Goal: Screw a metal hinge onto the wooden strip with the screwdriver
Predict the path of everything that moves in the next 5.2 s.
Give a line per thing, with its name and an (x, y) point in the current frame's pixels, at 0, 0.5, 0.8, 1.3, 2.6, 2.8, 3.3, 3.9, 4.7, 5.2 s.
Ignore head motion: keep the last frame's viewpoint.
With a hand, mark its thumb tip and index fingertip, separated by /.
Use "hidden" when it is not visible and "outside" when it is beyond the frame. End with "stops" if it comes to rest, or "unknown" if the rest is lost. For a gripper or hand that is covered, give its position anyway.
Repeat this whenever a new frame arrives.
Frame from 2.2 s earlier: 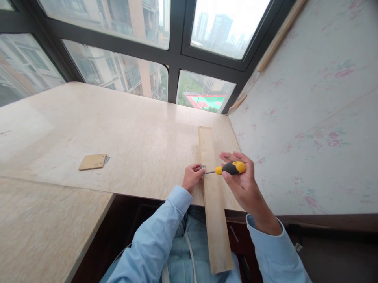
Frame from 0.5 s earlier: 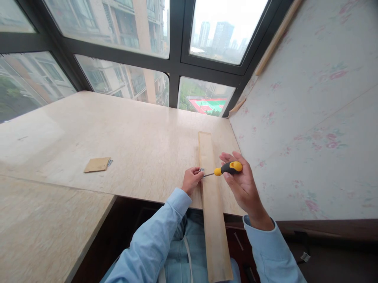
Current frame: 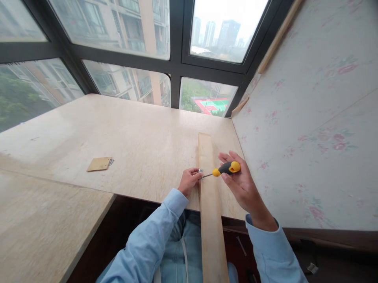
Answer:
right hand: (224, 174)/(229, 154) (228, 173)/(235, 151) (221, 174)/(226, 157) (225, 175)/(231, 155) (217, 174)/(228, 161) (215, 172)/(228, 157) (214, 173)/(224, 164) (216, 174)/(226, 160) (219, 172)/(228, 154) (216, 165)/(226, 153)

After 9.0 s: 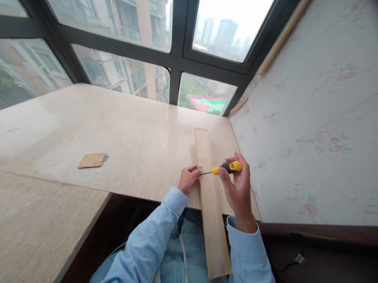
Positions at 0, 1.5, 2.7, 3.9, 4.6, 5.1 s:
right hand: (219, 171)/(235, 153) (222, 174)/(230, 155) (216, 174)/(225, 161) (214, 174)/(224, 164) (211, 168)/(227, 161) (218, 173)/(224, 155)

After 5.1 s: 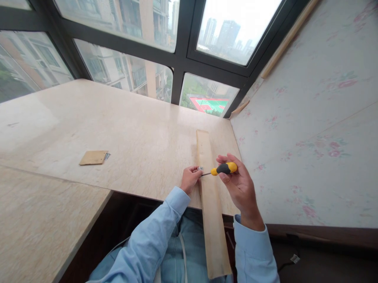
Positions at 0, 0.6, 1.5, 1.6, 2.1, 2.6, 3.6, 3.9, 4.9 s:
yellow and black screwdriver: (220, 169) (222, 169) (221, 170) (220, 171) (221, 172) (222, 170) (223, 172) (221, 171) (233, 184)
right hand: (222, 174)/(227, 156) (224, 172)/(234, 152) (223, 175)/(228, 159) (218, 174)/(227, 163) (223, 176)/(227, 158) (217, 171)/(228, 163) (215, 170)/(231, 163) (222, 176)/(231, 155) (233, 172)/(238, 164)

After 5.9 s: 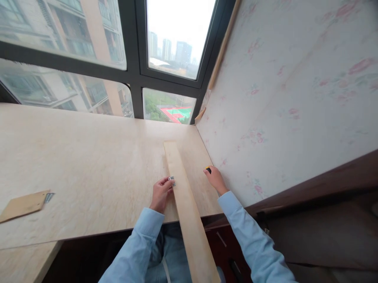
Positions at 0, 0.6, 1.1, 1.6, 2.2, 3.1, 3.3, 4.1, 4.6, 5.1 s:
yellow and black screwdriver: (209, 171) (208, 168) (213, 182) (214, 185) (216, 187) (214, 189) (213, 190) (211, 191) (216, 185) (211, 181)
long wooden strip: (185, 206) (163, 201) (154, 202) (200, 187) (213, 182) (215, 186) (214, 186) (190, 191) stops
small metal hinge: (171, 179) (171, 180) (172, 180) (188, 175) (196, 174) stops
left hand: (176, 180)/(174, 178) (176, 181)/(175, 178) (177, 182)/(176, 179) (194, 175)/(192, 176) (202, 174)/(200, 176) (199, 177)/(197, 179) (198, 178)/(196, 178) (197, 180)/(193, 175) (195, 180)/(195, 175) (195, 180)/(196, 178)
right hand: (205, 170)/(206, 171) (206, 169)/(208, 168) (207, 168)/(209, 168) (207, 169)/(206, 168) (207, 173)/(206, 171) (207, 175)/(204, 176) (206, 175)/(203, 176) (204, 177)/(203, 180) (209, 171)/(211, 175) (208, 170)/(210, 172)

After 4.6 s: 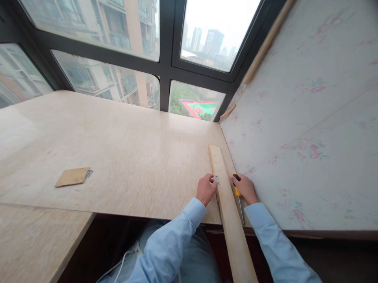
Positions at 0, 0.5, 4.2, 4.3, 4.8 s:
yellow and black screwdriver: (238, 193) (233, 187) (232, 176) stops
small square wooden piece: (73, 176) (73, 176) (99, 185) (116, 183) (191, 180)
left hand: (214, 182)/(215, 177) (215, 182)/(216, 180) (97, 197)/(102, 179) (114, 194)/(119, 176) (192, 186)/(191, 167)
right hand: (231, 175)/(232, 180) (230, 174)/(231, 176) (216, 182)/(213, 175) stops

